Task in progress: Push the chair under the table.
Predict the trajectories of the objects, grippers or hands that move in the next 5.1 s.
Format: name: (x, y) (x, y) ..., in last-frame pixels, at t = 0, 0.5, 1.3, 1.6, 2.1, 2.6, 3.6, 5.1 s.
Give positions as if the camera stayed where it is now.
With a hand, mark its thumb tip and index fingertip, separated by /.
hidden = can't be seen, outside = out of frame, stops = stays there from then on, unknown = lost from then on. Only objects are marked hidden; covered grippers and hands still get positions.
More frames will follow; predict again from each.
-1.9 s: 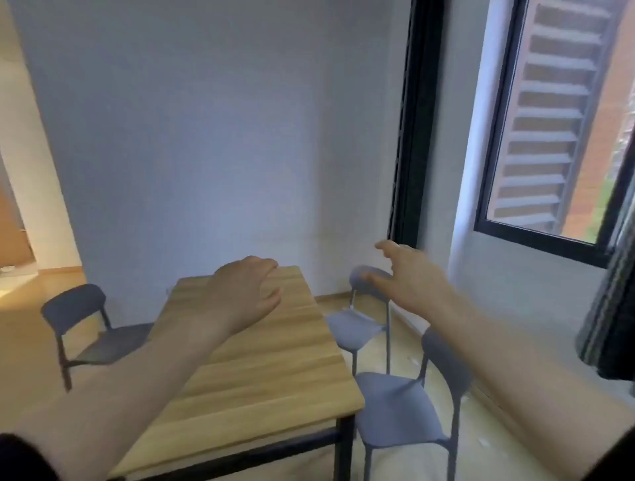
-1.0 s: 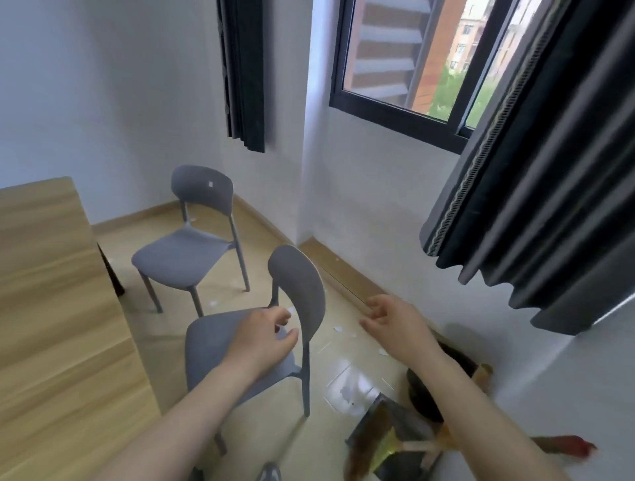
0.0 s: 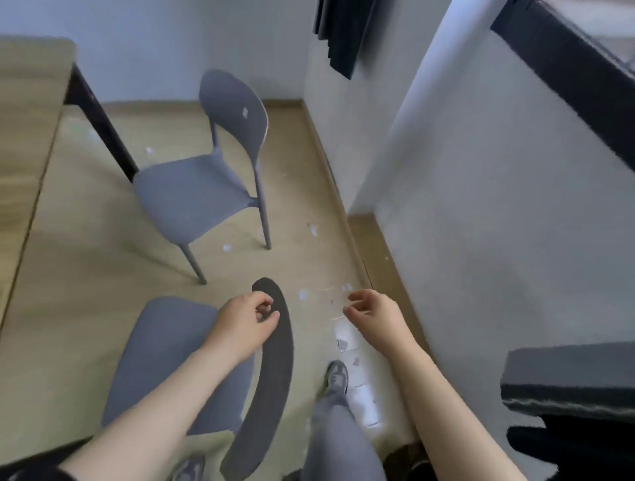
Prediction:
gray plastic chair: (223, 397) (223, 397) (223, 397) (223, 368) (214, 366) (211, 367) (148, 351) (72, 340)
left hand: (276, 314)/(274, 306) (280, 339)/(273, 340) (289, 416)/(304, 431) (266, 424)/(271, 439) (252, 422)/(252, 437) (240, 440)/(222, 458) (157, 399)/(143, 404) outside/(18, 372)
right hand: (347, 304)/(348, 296) (315, 273)/(310, 269) (306, 316)/(302, 305) (287, 321)/(286, 307) (276, 312)/(273, 304) (274, 330)/(268, 314) (179, 289)/(168, 279) (14, 272)/(14, 271)

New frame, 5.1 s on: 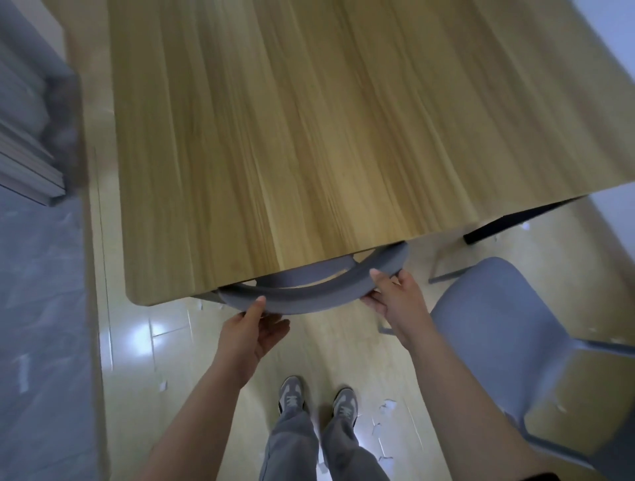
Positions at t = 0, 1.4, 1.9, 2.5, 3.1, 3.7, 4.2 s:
gray plastic chair with white sticker: (531, 367) (531, 367) (531, 367) (531, 367) (551, 368) (562, 370) (559, 355)
left hand: (263, 299)/(274, 305) outside outside outside outside outside outside
right hand: (371, 270)/(372, 265) outside outside outside outside outside outside

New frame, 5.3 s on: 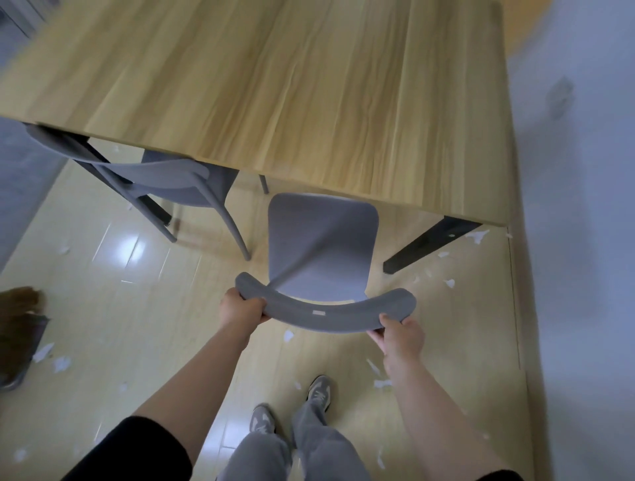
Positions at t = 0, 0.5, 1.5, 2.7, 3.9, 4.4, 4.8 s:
gray plastic chair with white sticker: (320, 273) (323, 257) (329, 233) (327, 223) (327, 223) hidden hidden
left hand: (261, 306)/(260, 299) (265, 262)/(257, 251) (276, 195)/(272, 191) (368, 259)/(356, 251) outside/(629, 225) outside outside
right hand: (379, 318)/(384, 312) (377, 281)/(380, 277) (379, 222)/(382, 221) (440, 305)/(444, 297) outside outside outside

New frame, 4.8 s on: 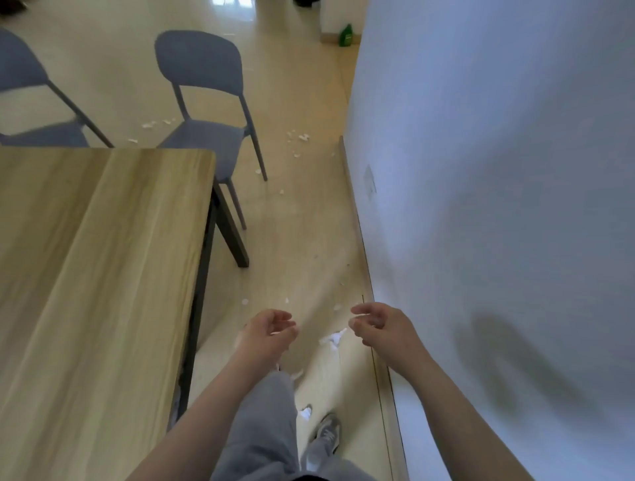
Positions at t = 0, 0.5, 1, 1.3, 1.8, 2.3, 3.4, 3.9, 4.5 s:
left hand: (296, 328)/(291, 317) (254, 199)/(252, 197) (266, 119)/(264, 122) (270, 93)/(266, 91) (241, 60)/(239, 65) (226, 42)/(223, 43) (192, 18)/(192, 20) (189, 26)/(194, 31) (230, 34)/(233, 38)
right hand: (353, 322)/(349, 313) (298, 180)/(295, 179) (303, 110)/(300, 109) (298, 74)/(296, 74) (262, 39)/(260, 35) (241, 18)/(240, 21) outside (164, 8)/(162, 6) (181, 29)/(184, 27)

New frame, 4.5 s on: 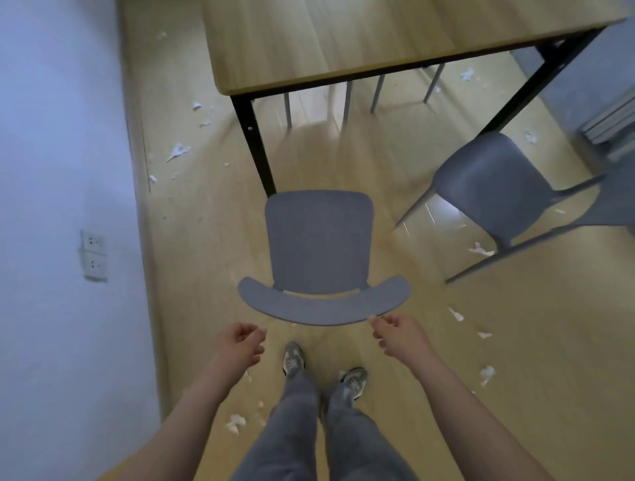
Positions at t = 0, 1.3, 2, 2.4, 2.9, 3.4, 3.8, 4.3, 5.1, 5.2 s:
gray plastic chair: (320, 260) (338, 226) (346, 192) (345, 171) (348, 157) (353, 147) (356, 146) (360, 140) (346, 134) (345, 133)
left hand: (261, 330)/(261, 334) (299, 248)/(295, 247) (316, 203)/(314, 200) (322, 169)/(318, 169) (327, 145)/(321, 148) (336, 130)/(337, 125) (343, 125)/(343, 124) (335, 107)/(336, 108) (315, 93)/(319, 89) (314, 91)/(317, 88)
right hand: (367, 315)/(373, 335) (394, 249)/(394, 247) (406, 195)/(406, 194) (407, 162)/(407, 160) (409, 132)/(409, 132) (416, 112)/(417, 108) (420, 109)/(419, 104) (414, 102)/(412, 99) (391, 83)/(391, 83) (390, 83)/(389, 82)

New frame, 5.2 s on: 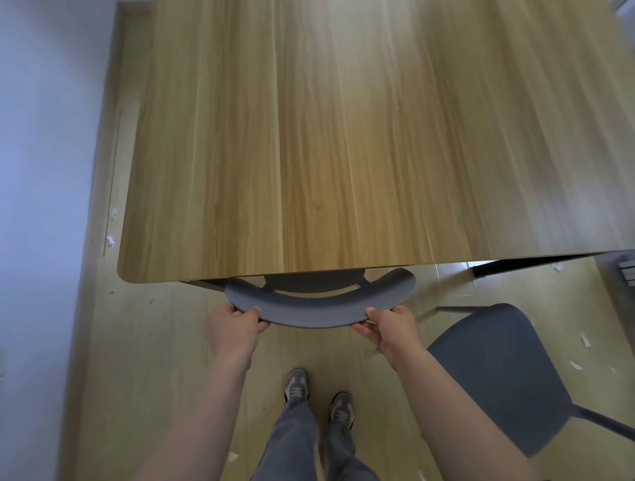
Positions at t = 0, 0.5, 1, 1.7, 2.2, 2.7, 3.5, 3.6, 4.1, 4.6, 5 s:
gray plastic chair: (317, 290) (317, 286) (321, 281) (313, 269) stops
gray plastic chair: (526, 399) (526, 399) (526, 399) (526, 399) (526, 399) (526, 399) (526, 399) (526, 399) (526, 399) (513, 409) (509, 406)
left hand: (253, 310)/(257, 310) (254, 298)/(256, 297) (264, 308)/(256, 301) (298, 383)/(293, 368) outside outside outside outside outside outside outside
right hand: (367, 310)/(368, 305) (366, 299)/(366, 293) (366, 300)/(365, 299) (408, 390)/(407, 382) outside outside outside outside outside outside outside

